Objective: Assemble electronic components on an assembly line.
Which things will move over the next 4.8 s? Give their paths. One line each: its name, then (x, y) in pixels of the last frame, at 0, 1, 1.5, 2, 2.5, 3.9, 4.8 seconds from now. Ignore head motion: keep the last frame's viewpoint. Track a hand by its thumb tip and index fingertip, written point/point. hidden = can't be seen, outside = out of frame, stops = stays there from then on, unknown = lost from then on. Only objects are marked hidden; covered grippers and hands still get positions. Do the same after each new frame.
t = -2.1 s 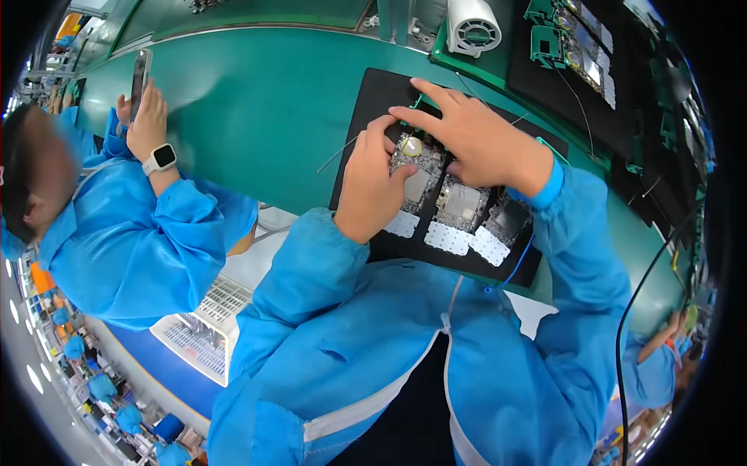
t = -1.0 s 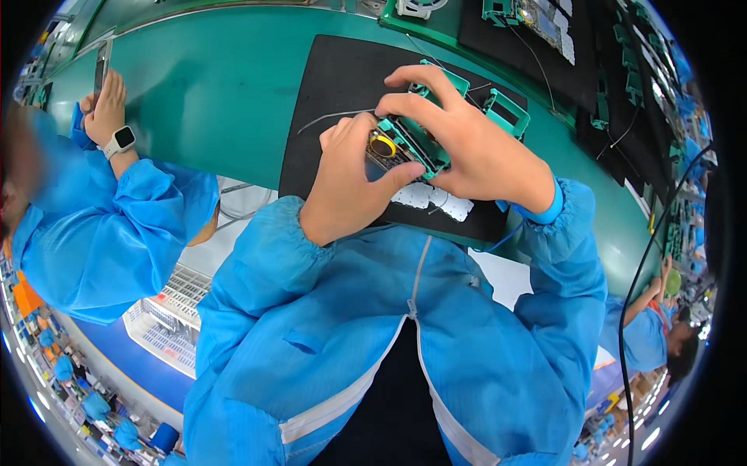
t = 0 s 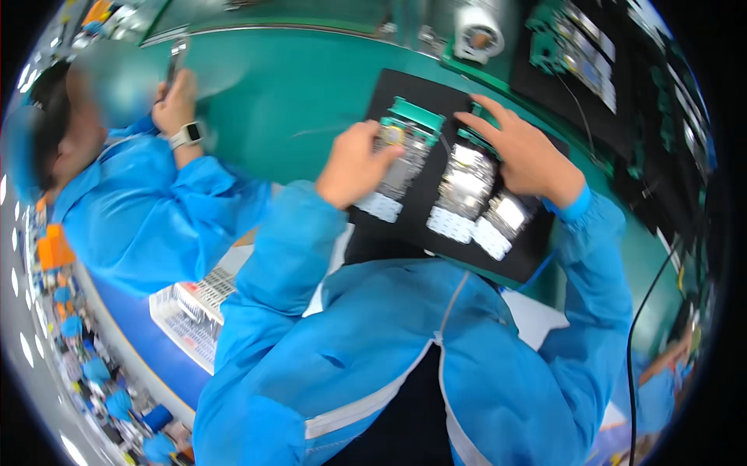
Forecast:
circuit board with green bracket: (465, 186) (500, 192) (519, 199) (526, 205) (484, 177) (467, 172) (467, 172)
circuit board with green bracket: (507, 218) (507, 218) (507, 218) hidden hidden (548, 224) (523, 218)
left hand: (399, 153)/(383, 141) (512, 210)/(500, 192) (532, 223)/(516, 198) (534, 235)/(524, 193) (499, 231)/(506, 204) (544, 239)/(558, 217) (554, 249)/(543, 220)
right hand: (499, 167)/(462, 116) (526, 198)/(530, 148) (538, 215)/(539, 169) (545, 225)/(527, 180) (528, 169)/(494, 120) (568, 226)/(584, 188) (562, 242)/(589, 211)

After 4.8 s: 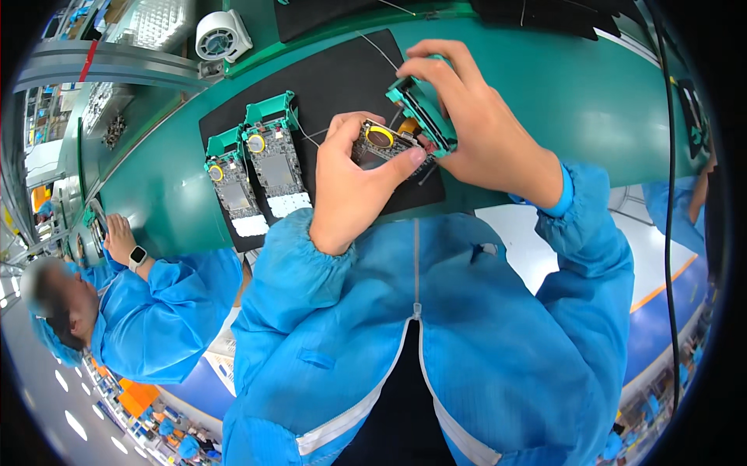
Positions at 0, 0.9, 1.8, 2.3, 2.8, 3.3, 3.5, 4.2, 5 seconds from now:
circuit board with green bracket: (233, 184) (233, 184) (233, 184) (238, 180) (175, 37) outside stops
circuit board with green bracket: (275, 160) (275, 160) (275, 160) (285, 170) (220, 32) outside stops
circuit board with green bracket: (391, 142) (440, 128) (388, 76) (388, 155) (316, 53) (195, 17) stops
black foam tray: (321, 134) (321, 134) (319, 133) (319, 155) (254, 47) (203, 17) stops
left hand: (419, 156)/(391, 134) (456, 160)/(426, 118) (224, 174)/(215, 177) (241, 147)/(231, 125) (236, 74)/(239, 72) (278, 88)/(279, 86) (283, 84)/(282, 81) (355, 91)/(342, 82) (373, 104)/(369, 97)
right hand: (436, 138)/(408, 83) (466, 145)/(422, 100) (416, 66)/(419, 21) (446, 156)/(451, 100) (417, 83)/(450, 44) outside/(375, 16) (377, 12)/(377, 33) (376, 2)/(381, 20) (369, 24)/(367, 18)

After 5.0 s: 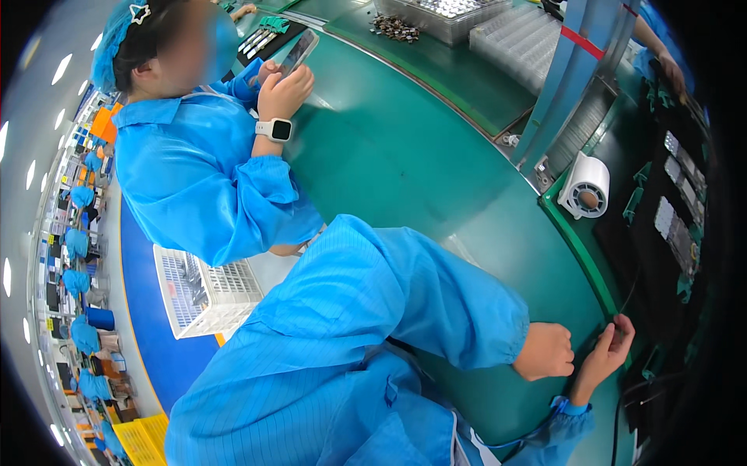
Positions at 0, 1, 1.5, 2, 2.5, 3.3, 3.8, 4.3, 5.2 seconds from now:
left hand: (544, 372)/(550, 367) (544, 373)/(549, 369) (544, 371)/(550, 366) (551, 361)/(556, 356) (553, 358)/(559, 352) (551, 361)/(558, 356) (550, 364)/(555, 359) stops
right hand: (614, 324)/(618, 316) (604, 322)/(602, 319) (601, 319)/(600, 316) (603, 311)/(602, 307) (603, 308)/(602, 303) unknown

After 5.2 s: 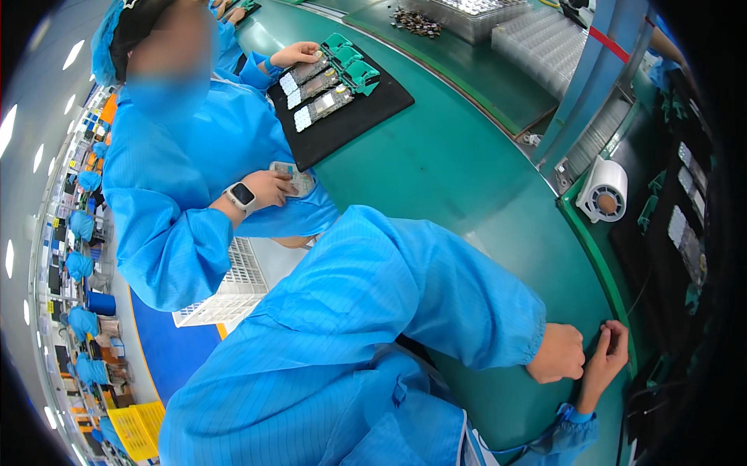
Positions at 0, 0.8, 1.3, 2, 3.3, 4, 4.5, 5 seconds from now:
left hand: (553, 377)/(559, 373) (552, 381)/(558, 377) (551, 380)/(557, 376) (550, 381)/(557, 375) (482, 442)/(489, 440) (580, 383)/(566, 383) (584, 395)/(587, 425) (474, 442)/(480, 440)
right hand: (609, 328)/(608, 324) (610, 330)/(608, 326) (607, 332)/(605, 328) (607, 331)/(605, 328) (513, 451)/(527, 422) (496, 424)/(510, 423) (457, 443)/outside outside

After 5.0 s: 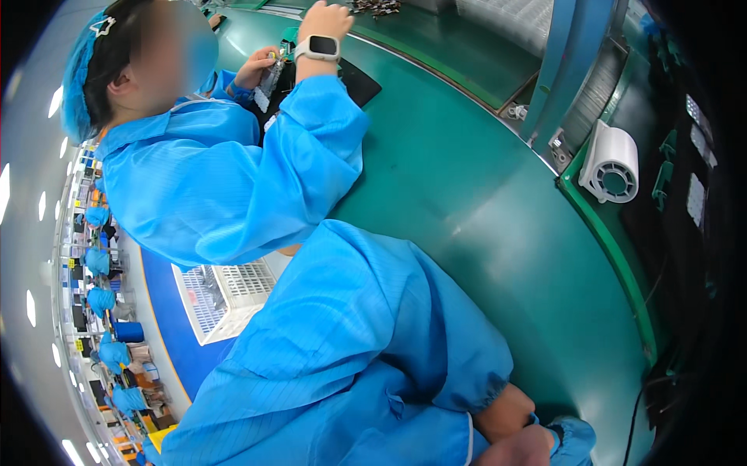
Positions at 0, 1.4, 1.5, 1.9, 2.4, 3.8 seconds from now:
left hand: (493, 437)/(501, 433) (502, 437)/(502, 431) (501, 438)/(502, 431) (519, 449)/(508, 454) (486, 447)/(490, 437) (497, 429)/(501, 422)
right hand: outside outside (474, 455)/outside (557, 428)/(632, 415) (564, 433)/(628, 430) unknown

